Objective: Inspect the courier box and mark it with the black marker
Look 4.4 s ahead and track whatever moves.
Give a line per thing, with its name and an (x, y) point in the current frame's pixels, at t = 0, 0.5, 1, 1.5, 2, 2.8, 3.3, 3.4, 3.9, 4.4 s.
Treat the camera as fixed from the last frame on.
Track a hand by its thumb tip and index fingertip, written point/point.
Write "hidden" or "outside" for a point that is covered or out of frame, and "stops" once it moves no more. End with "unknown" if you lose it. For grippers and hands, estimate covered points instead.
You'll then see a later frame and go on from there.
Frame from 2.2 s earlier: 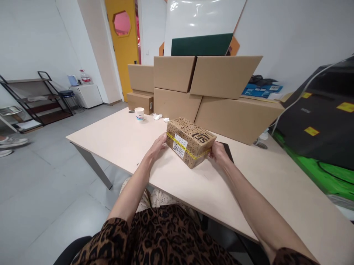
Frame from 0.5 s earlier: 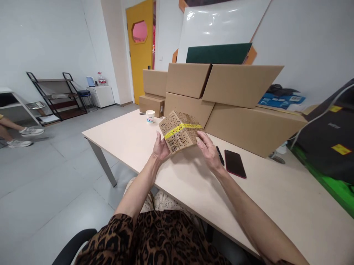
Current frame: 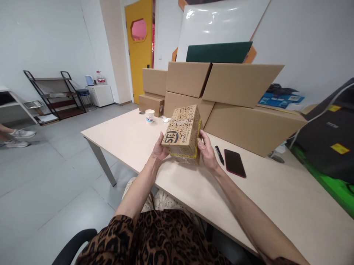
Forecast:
speckled cardboard courier box with yellow tape: (183, 133) (190, 143) (185, 136) (187, 140) (172, 159) (197, 153) (191, 150) (193, 151) (198, 147) (197, 149)
left hand: (163, 131)/(173, 130) (166, 133)/(174, 128) (175, 138)/(176, 129) (163, 130)/(169, 134) (165, 137)/(173, 135) (184, 144)/(186, 137) (180, 140)/(180, 134) (178, 139)/(179, 133) (178, 139)/(183, 133) (172, 133)/(175, 131)
right hand: (198, 141)/(198, 130) (207, 139)/(203, 127) (207, 141)/(202, 129) (212, 138)/(206, 131) (205, 149)/(196, 142) (215, 147)/(208, 143) (210, 153)/(209, 148) (209, 153)/(210, 148) (210, 154)/(208, 149) (211, 154)/(207, 147)

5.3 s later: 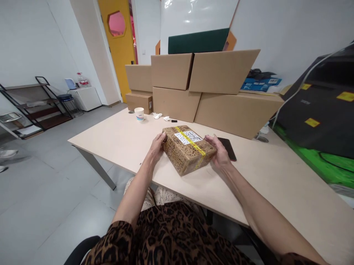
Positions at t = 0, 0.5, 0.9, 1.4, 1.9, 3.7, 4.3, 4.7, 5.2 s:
speckled cardboard courier box with yellow tape: (188, 149) (186, 145) (185, 143) (195, 134) (195, 136) (185, 140) stops
black marker: hidden hidden hidden hidden hidden (211, 142) (219, 132) (222, 121) (222, 122)
left hand: (167, 131)/(167, 134) (163, 130)/(161, 137) (159, 129)/(158, 137) (166, 132)/(164, 136) (164, 131)/(163, 139) (164, 133)/(162, 129) stops
right hand: (213, 135)/(206, 138) (218, 134)/(207, 137) (210, 139)/(206, 132) (227, 133)/(215, 129) (215, 137)/(209, 137) (210, 138)/(209, 139) (210, 134)/(216, 133) (221, 118)/(214, 130) (212, 123)/(213, 129)

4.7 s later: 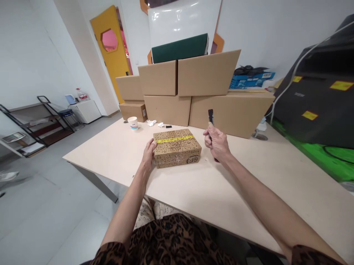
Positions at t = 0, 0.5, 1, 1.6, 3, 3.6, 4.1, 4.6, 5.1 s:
black marker: (211, 126) (206, 129) (205, 134) (201, 134) (203, 132) (201, 133) (208, 136) (205, 135) (203, 158)
right hand: (210, 123)/(206, 134) (200, 129)/(204, 134) (192, 134)/(195, 140) (190, 136)/(197, 138) (195, 132)/(199, 137) (193, 135)/(199, 139) (196, 137)/(201, 142) (197, 136)/(201, 141) (201, 154)/(202, 156)

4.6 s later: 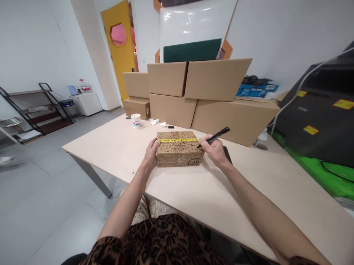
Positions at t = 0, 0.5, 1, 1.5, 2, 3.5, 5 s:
black marker: (214, 137) (205, 161) (208, 158) stops
smartphone with red edges: (227, 155) (227, 155) (221, 154) (220, 154) (222, 147) (207, 152) (216, 154)
left hand: (161, 140)/(159, 137) (161, 140)/(159, 137) (161, 140)/(159, 138) (158, 139)/(154, 136) (184, 160)/(185, 155) (194, 163)/(193, 158) (187, 162)/(190, 158)
right hand: (201, 138)/(204, 143) (201, 157)/(202, 159) (211, 154)/(222, 151) (213, 154)/(222, 152) (220, 146)/(220, 140) (198, 154)/(198, 145) (215, 156)/(219, 159)

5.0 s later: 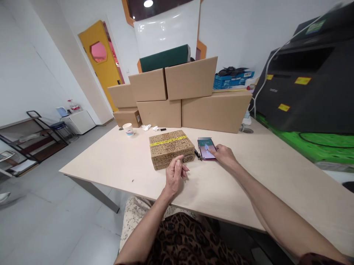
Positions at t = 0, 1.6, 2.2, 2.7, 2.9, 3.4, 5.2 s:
left hand: (179, 161)/(184, 157) (146, 168)/(135, 152) (153, 147)/(147, 139) unknown
right hand: (209, 150)/(213, 152) (206, 139)/(195, 137) (196, 145)/(195, 145) (194, 146)/(193, 147) (188, 153)/(189, 154) (185, 160)/(180, 146) (179, 147)/(173, 137)

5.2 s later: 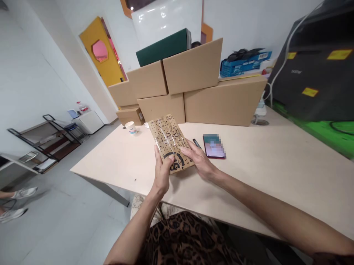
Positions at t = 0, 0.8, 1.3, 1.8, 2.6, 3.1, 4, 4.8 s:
speckled cardboard courier box with yellow tape: (171, 143) (168, 143) (180, 162) (183, 151) (173, 147) (173, 150) (172, 147) (178, 144)
left hand: (172, 154)/(158, 140) (177, 179)/(140, 137) (171, 148)/(158, 135) (162, 150)/(152, 133) (172, 161)/(159, 143) (166, 154)/(163, 141) (154, 147)/(163, 140) (190, 168)/(187, 151)
right hand: (179, 146)/(174, 136) (187, 160)/(181, 126) (181, 148)/(178, 132) (189, 137)/(187, 122) (184, 156)/(180, 133) (181, 145)/(180, 131) (185, 143)/(179, 137) (188, 144)/(198, 132)

